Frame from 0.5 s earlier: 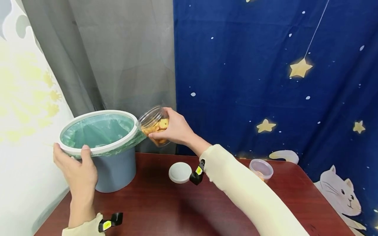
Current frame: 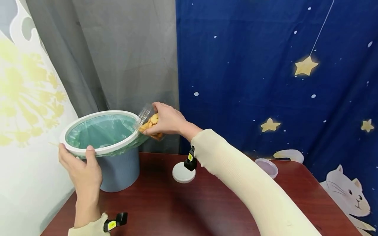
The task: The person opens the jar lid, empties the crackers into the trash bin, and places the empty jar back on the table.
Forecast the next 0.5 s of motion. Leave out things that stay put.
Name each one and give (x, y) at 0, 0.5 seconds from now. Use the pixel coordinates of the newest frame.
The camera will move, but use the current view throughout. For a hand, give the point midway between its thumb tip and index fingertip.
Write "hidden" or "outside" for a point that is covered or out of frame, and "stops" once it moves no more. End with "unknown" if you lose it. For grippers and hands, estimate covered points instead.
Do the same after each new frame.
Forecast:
right hand: (145, 118) (137, 114)

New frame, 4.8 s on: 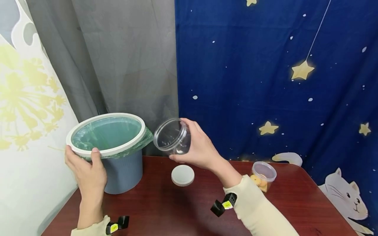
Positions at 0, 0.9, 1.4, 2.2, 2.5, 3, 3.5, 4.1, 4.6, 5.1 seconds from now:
wide clear plastic jar: (173, 138) (200, 160) (204, 164) (207, 167) stops
right hand: (172, 138) (197, 160) (201, 162) (205, 165) (206, 166) (207, 170) (215, 178) (244, 186) (266, 181) (264, 176)

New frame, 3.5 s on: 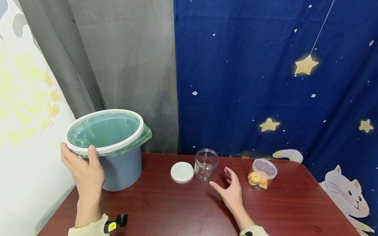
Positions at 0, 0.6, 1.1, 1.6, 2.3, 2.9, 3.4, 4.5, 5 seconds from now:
small clear jar of crackers: (262, 176) (262, 176) (262, 176) (262, 175) (261, 175) (246, 178) (234, 182) (219, 189) (213, 189)
translucent plastic lid: (265, 168) (265, 168) (265, 168) (265, 168) (263, 169) (249, 171) (236, 175) (220, 181) (214, 181)
right hand: (215, 175) (244, 184) (267, 178) (264, 173) (258, 174) (243, 177) (229, 181) (214, 187) (207, 186)

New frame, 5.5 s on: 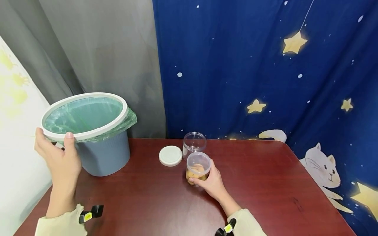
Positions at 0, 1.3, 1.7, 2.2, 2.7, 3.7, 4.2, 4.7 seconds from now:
small clear jar of crackers: (198, 170) (196, 167) (196, 167) (195, 167) (195, 166) (194, 161) stops
translucent plastic lid: (198, 163) (196, 160) (197, 160) (195, 159) (195, 158) (195, 153) stops
left hand: (46, 132) (167, 137) (193, 156) (194, 158) (193, 157) (188, 152) stops
right hand: (192, 169) (191, 167) (191, 166) (190, 166) (190, 164) (190, 159) stops

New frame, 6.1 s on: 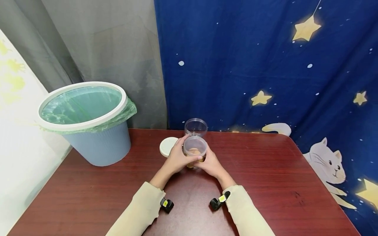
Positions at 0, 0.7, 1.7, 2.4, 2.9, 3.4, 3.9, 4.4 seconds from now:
translucent plastic lid: (195, 146) (194, 146) (181, 136) (164, 134) (158, 136) (155, 139) (155, 141) (155, 142)
left hand: (191, 145) (193, 145) (179, 135) (161, 132) (155, 134) (151, 137) (152, 140) (152, 141)

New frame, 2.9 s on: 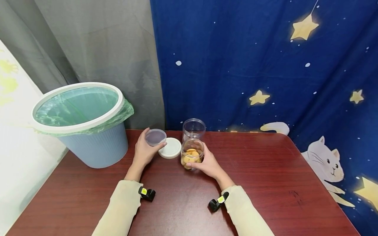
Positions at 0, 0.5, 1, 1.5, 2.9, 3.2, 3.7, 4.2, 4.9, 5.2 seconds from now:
translucent plastic lid: (156, 137) (153, 140) (153, 142) stops
left hand: (153, 135) (149, 138) (150, 141) (150, 142) (142, 121) (120, 115) (61, 115) (51, 118) (48, 118) (47, 119)

